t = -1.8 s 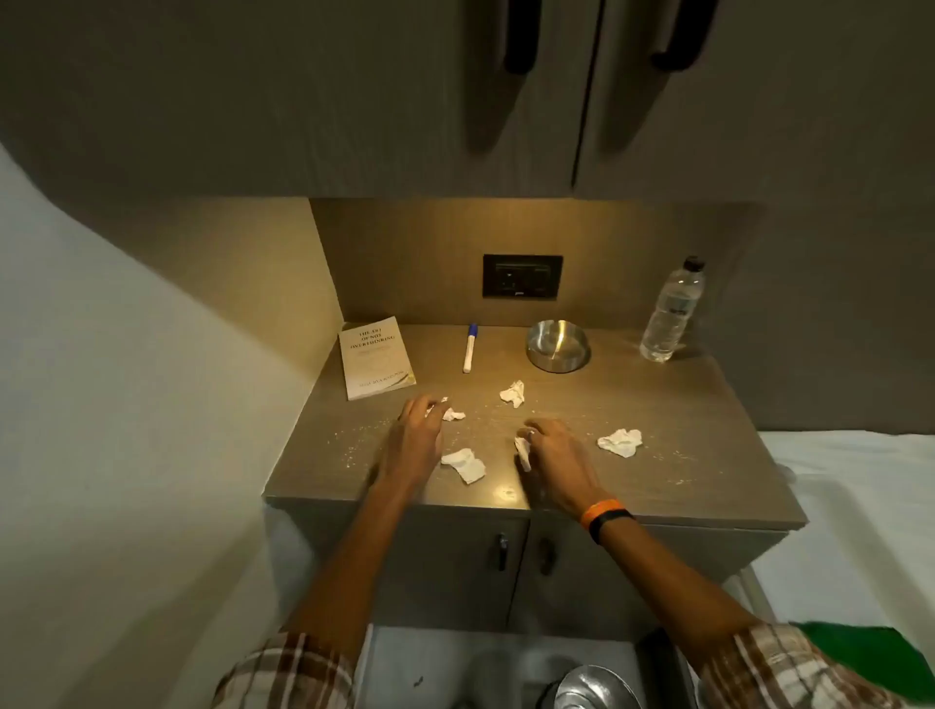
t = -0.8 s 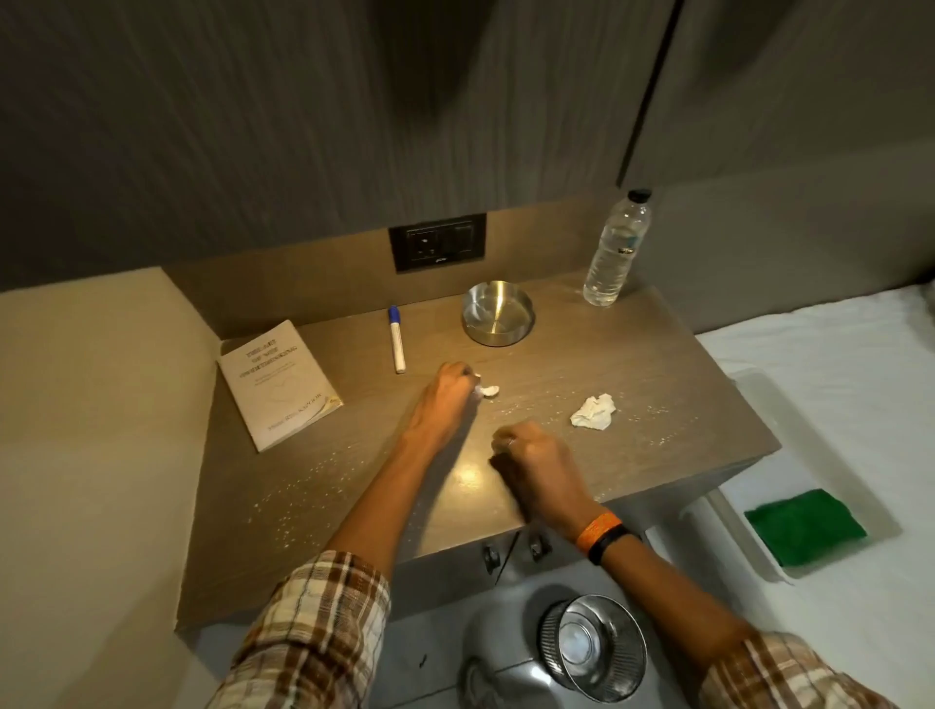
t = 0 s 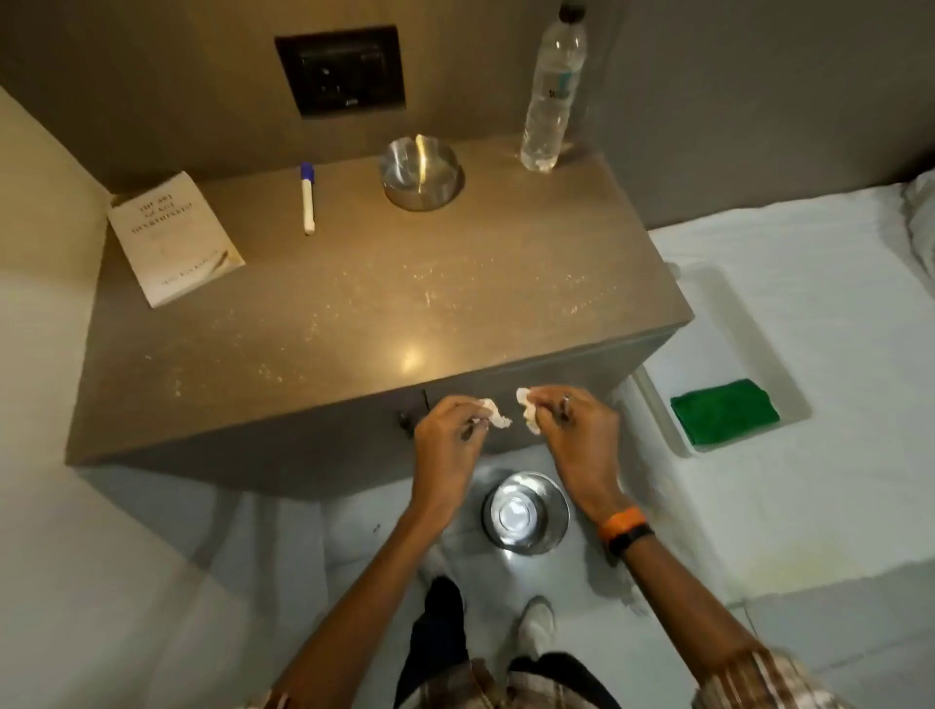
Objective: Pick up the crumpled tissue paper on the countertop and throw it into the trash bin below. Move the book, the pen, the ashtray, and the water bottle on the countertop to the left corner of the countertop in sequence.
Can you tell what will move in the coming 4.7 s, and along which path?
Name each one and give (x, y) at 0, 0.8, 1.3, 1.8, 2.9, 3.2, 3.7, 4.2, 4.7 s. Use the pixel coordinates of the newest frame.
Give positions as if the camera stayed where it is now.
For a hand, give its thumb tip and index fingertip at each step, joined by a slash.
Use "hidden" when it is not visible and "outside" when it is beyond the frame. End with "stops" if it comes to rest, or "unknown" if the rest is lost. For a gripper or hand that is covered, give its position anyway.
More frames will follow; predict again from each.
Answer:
crumpled white tissue: (495, 414) (509, 522) hidden hidden hidden hidden hidden hidden hidden
crumpled white tissue: (527, 409) (537, 509) hidden hidden hidden hidden hidden hidden hidden
white paperback book: (175, 238) (175, 238) (175, 238) (175, 238) (137, 229) (129, 224) (132, 240) stops
white marker pen with blue cap: (308, 199) (308, 199) (308, 199) (308, 199) (227, 199) (111, 220) (72, 205) (93, 217) (93, 217)
round steel ashtray: (419, 172) (419, 172) (419, 172) (419, 172) (419, 172) (419, 172) (419, 172) (416, 165) (287, 192)
left hand: (482, 422)/(490, 414) (515, 531)/(509, 510) (528, 487)/(506, 440) (369, 302)/(317, 238) (144, 289)/(152, 251) (137, 281)/(127, 260) (107, 267)/(102, 254) (373, 217)/(368, 164) (270, 229)/(256, 201)
right hand: (543, 410)/(530, 398) (540, 511)/(538, 505) (538, 471)/(536, 428) (381, 289)/(376, 229) (231, 245)/(225, 244) (139, 270)/(137, 266) (118, 257)/(105, 255) (393, 195)/(417, 177) (278, 223)/(293, 223)

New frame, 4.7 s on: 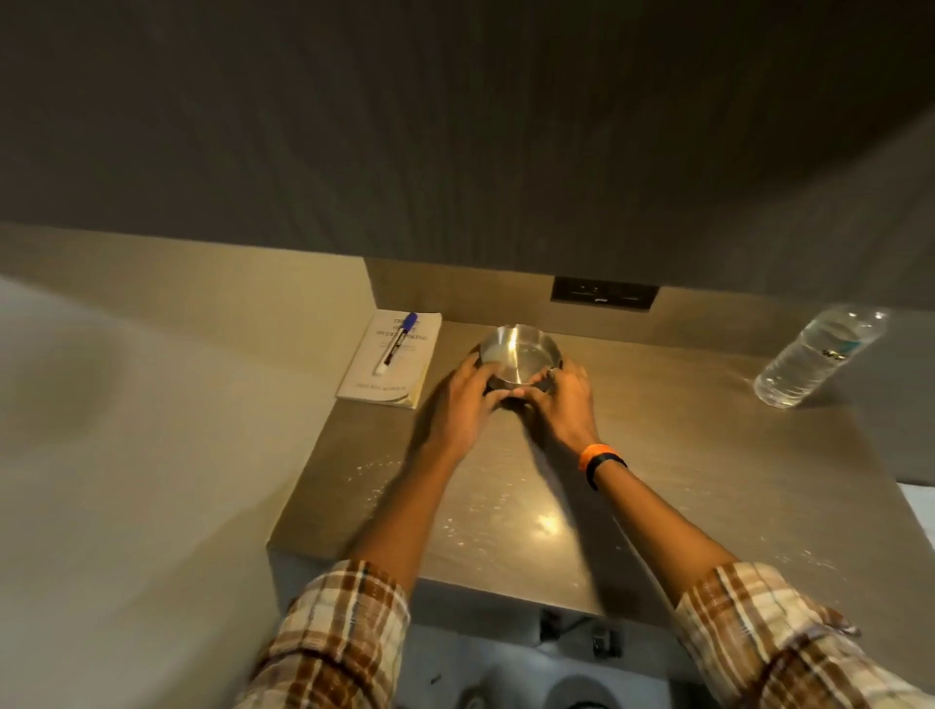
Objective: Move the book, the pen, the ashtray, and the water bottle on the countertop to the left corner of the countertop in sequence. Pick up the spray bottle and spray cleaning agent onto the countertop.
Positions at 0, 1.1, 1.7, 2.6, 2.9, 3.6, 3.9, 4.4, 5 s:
round steel ashtray: (519, 360) (401, 331) stops
clear water bottle with black cap: (818, 354) (818, 354) (825, 345) (473, 315) (468, 311) stops
clear spray bottle: (927, 588) (927, 588) (927, 588) (927, 588) (927, 588) (927, 588) (924, 588) (920, 587) outside
left hand: (499, 394)/(495, 365) (555, 417)/(542, 365) (827, 408)/(806, 351) (463, 340)/(456, 315) (451, 337)/(443, 315) (849, 500)/(815, 440) (894, 518)/(853, 456) (887, 513)/(840, 451) (770, 516)/(732, 456)
right hand: (507, 390)/(518, 392) (561, 423)/(591, 381) (793, 377)/(806, 360) (475, 341)/(482, 324) (471, 334)/(481, 316) (852, 491)/(882, 472) outside (921, 567)/(920, 562) outside

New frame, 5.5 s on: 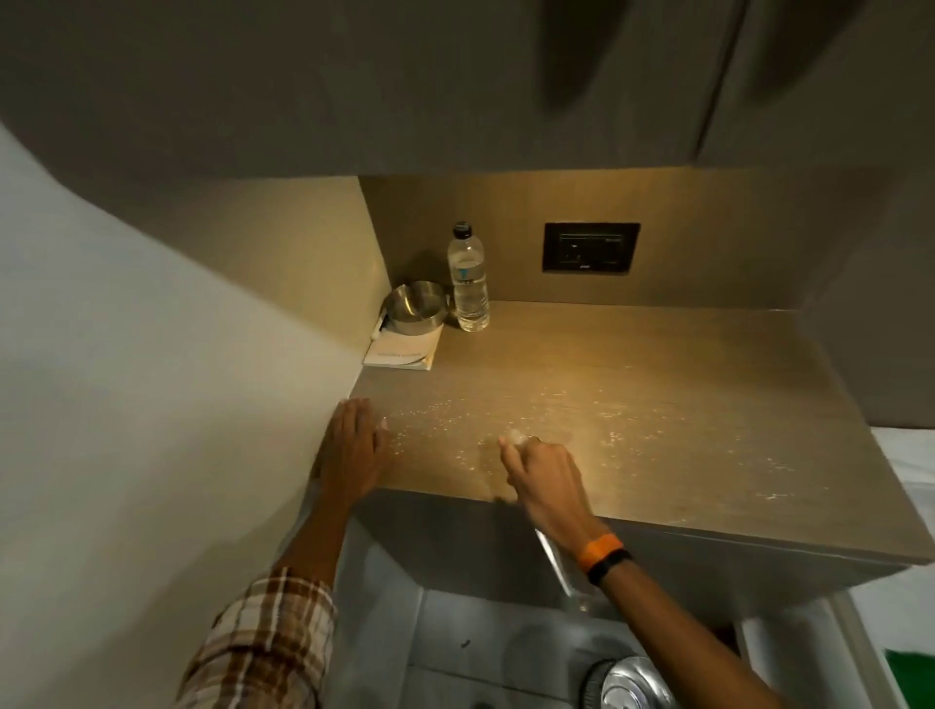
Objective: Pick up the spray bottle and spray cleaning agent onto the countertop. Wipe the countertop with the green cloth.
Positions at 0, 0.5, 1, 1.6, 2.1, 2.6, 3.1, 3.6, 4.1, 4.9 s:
clear spray bottle: (555, 526) (522, 413) (648, 402) (807, 518) outside (905, 497) (867, 494) (879, 492) stops
green cloth: (913, 678) (913, 678) (913, 678) (913, 678) (913, 678) (913, 678) (913, 678) (913, 678) outside (861, 471)
left hand: (381, 425)/(366, 402) (377, 431)/(371, 399) (437, 415)/(429, 383) (615, 402)/(596, 365) (779, 416)/(742, 377) (826, 418)/(791, 377) (845, 427)/(806, 378) outside outside/(934, 676) (819, 456)/(803, 465)
right hand: (506, 435)/(512, 478) (480, 340)/(486, 377) (630, 317)/(627, 352) (774, 412)/(778, 454) (925, 442)/(911, 481) (927, 465)/(911, 470) (898, 478)/(899, 488) outside outside (871, 403)/(882, 426)

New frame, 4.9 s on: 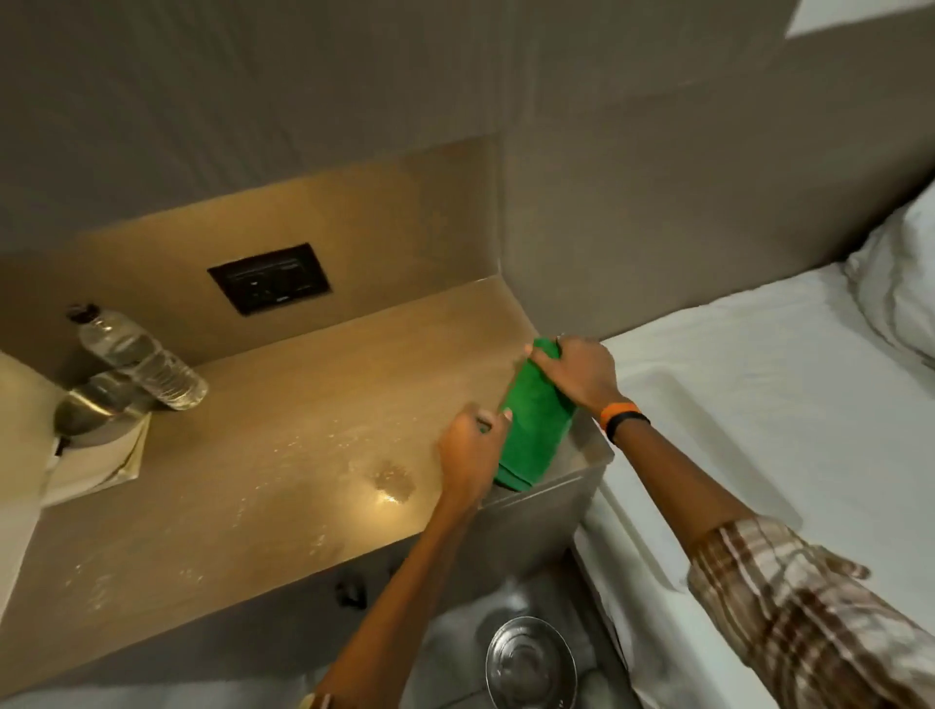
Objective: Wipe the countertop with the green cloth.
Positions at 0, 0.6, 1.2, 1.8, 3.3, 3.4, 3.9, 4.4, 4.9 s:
green cloth: (533, 415) (514, 395) (503, 378) (391, 422) (344, 520) (338, 519) (305, 496) (260, 515) (112, 582)
left hand: (502, 416)/(495, 429) (369, 386)/(353, 358) (365, 385)/(351, 357) (356, 378)/(351, 360) (370, 497)/(344, 452) (364, 495)/(338, 450) (44, 586)/(45, 549) (60, 585)/(54, 546) (32, 587)/(39, 544)
right hand: (531, 351)/(549, 364) (485, 374)/(521, 351) (493, 385)/(495, 351) (368, 416)/(384, 381) (456, 412)/(474, 387) (424, 427)/(436, 400) (300, 474)/(322, 432) (265, 499)/(283, 453) (90, 584)/(110, 531)

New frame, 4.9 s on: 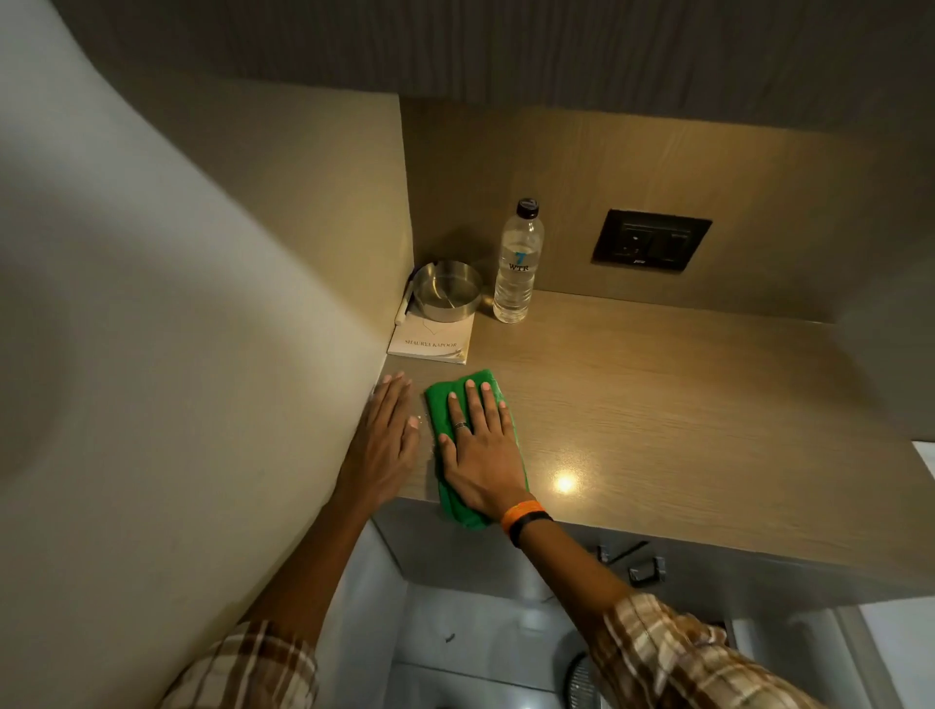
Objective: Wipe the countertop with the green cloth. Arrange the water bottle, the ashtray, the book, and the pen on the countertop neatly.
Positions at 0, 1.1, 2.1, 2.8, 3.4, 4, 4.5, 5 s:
clear water bottle with black cap: (517, 263) (517, 263) (517, 263) (517, 263) (517, 263) (517, 263) (517, 266) (705, 303)
green cloth: (473, 446) (468, 473) outside outside outside outside hidden hidden
left hand: (410, 417)/(404, 383) (431, 486)/(420, 482) outside (912, 671)/(914, 644) outside (609, 394)/(576, 334) (526, 283)/(505, 263) (726, 323)/(704, 292)
right hand: (444, 437)/(454, 399) (513, 464)/(523, 440) outside outside outside (641, 391)/(661, 343) (528, 282)/(540, 259) (720, 330)/(719, 299)

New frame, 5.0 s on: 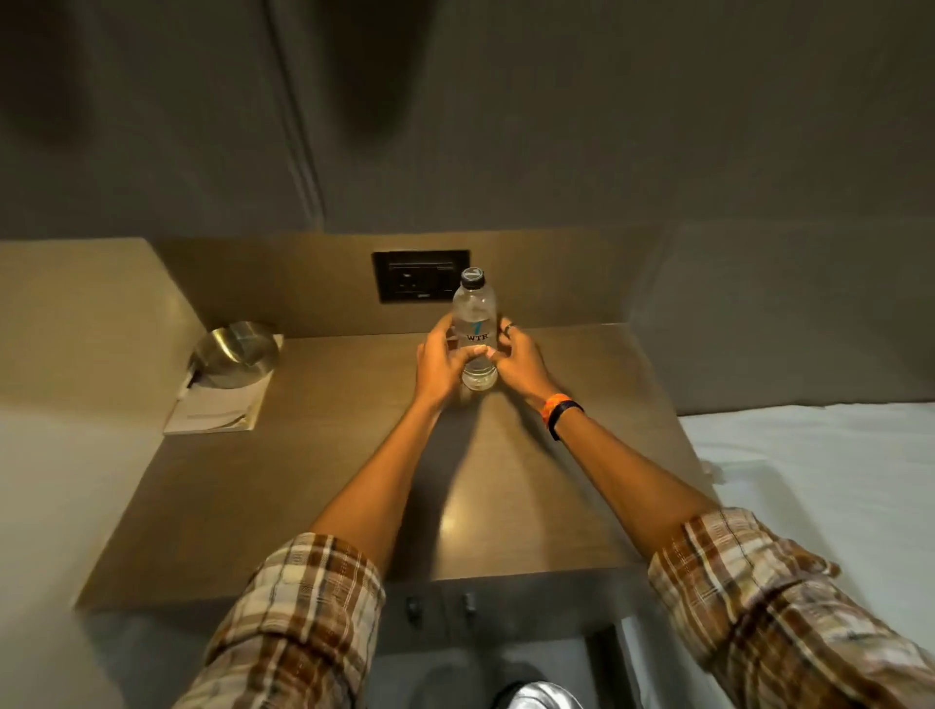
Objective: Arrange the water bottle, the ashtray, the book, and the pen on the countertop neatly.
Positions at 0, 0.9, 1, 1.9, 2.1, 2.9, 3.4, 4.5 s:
white marker pen with blue cap: (188, 384) (188, 384) (188, 384) (188, 384) (188, 384) (188, 384) (188, 384) (342, 379)
round steel ashtray: (234, 354) (234, 354) (234, 354) (245, 353) (298, 361) (460, 354) (452, 360) (452, 360)
clear water bottle with black cap: (475, 330) (588, 314) stops
left hand: (486, 349)/(468, 321) (562, 347)/(546, 321) (527, 364)/(511, 334) (246, 385)/(232, 365) (304, 397)/(296, 392) (462, 390)/(460, 376) (258, 397)/(240, 368) (345, 414)/(351, 374)
right hand: (487, 355)/(487, 324) (598, 347)/(624, 319) (565, 370)/(583, 333) (265, 376)/(271, 377) (310, 395)/(324, 394) (456, 391)/(464, 379) (290, 401)/(296, 384) (337, 417)/(342, 376)

